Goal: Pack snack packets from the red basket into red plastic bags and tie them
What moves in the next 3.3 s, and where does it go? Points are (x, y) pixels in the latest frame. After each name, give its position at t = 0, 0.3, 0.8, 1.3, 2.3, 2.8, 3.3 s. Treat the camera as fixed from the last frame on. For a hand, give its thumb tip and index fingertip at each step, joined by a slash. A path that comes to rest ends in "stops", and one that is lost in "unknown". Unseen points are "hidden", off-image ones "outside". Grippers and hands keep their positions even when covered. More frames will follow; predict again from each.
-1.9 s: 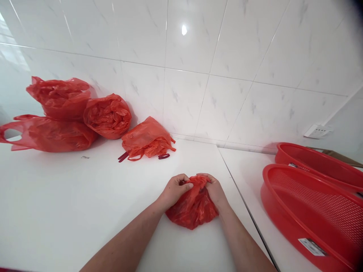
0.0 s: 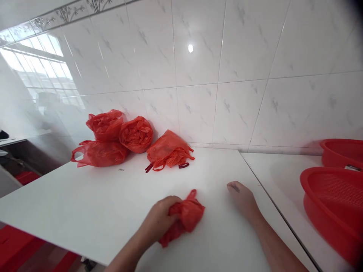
filled red plastic bag: (184, 217) (129, 190) (105, 190) stops
red plastic bag: hidden hidden hidden hidden (202, 162) (213, 176) (210, 178)
left hand: (173, 216)/(183, 207) (125, 189)/(129, 179) (160, 188)/(156, 174) (176, 176)/(179, 173) (195, 185)/(199, 169) (199, 184)/(195, 169) (186, 172)/(184, 173)
right hand: (230, 187)/(228, 188) (230, 188)/(227, 188) (229, 188)/(227, 188) (204, 186)/(202, 179) (211, 175)/(210, 174) (212, 181)/(209, 180) (230, 177)/(229, 175)

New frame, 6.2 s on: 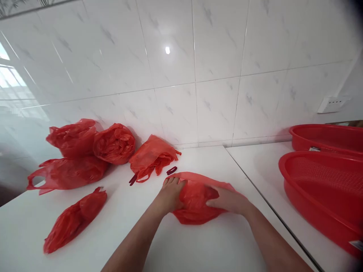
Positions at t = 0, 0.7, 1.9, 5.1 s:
red plastic bag: (199, 199) (205, 195) (201, 194) (207, 213)
dark red clip: (172, 170) (171, 172) hidden (117, 179)
left hand: (183, 206)/(188, 184) (178, 184)/(177, 175) unknown

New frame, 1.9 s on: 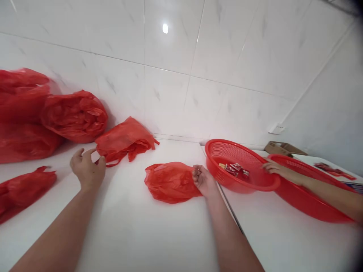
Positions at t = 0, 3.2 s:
red plastic bag: (173, 182) (176, 199)

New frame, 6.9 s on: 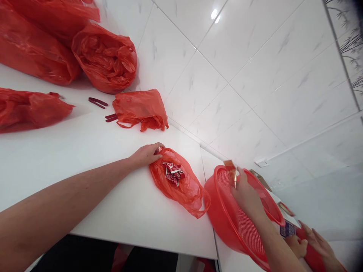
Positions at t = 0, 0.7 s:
gold snack packet: (231, 173) (186, 169)
right hand: (229, 183)/(234, 172) (190, 187)/(188, 170)

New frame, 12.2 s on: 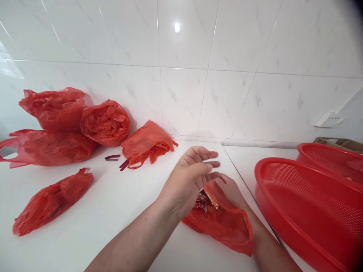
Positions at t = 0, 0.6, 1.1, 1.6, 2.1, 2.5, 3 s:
red plastic bag: (218, 218) (210, 213) (202, 204) (200, 196) stops
bunch of red snack packets: (201, 202) (201, 202) (196, 194) (195, 190) (195, 190) (195, 190) (193, 193)
gold snack packet: (211, 199) (211, 199) (207, 182) (204, 172) (209, 173) (203, 183) (194, 175)
left hand: (212, 165)/(206, 157) (179, 185)/(179, 176) (177, 194)/(176, 174) (177, 191)/(172, 167) (177, 191)/(173, 168) (177, 189)/(169, 166) (177, 191)/(168, 168)
right hand: (215, 179)/(212, 181) (219, 181)/(216, 179) (208, 195)/(200, 185) (219, 187)/(212, 170) (218, 177)/(214, 172) (220, 176)/(215, 173) (196, 198)/(194, 183)

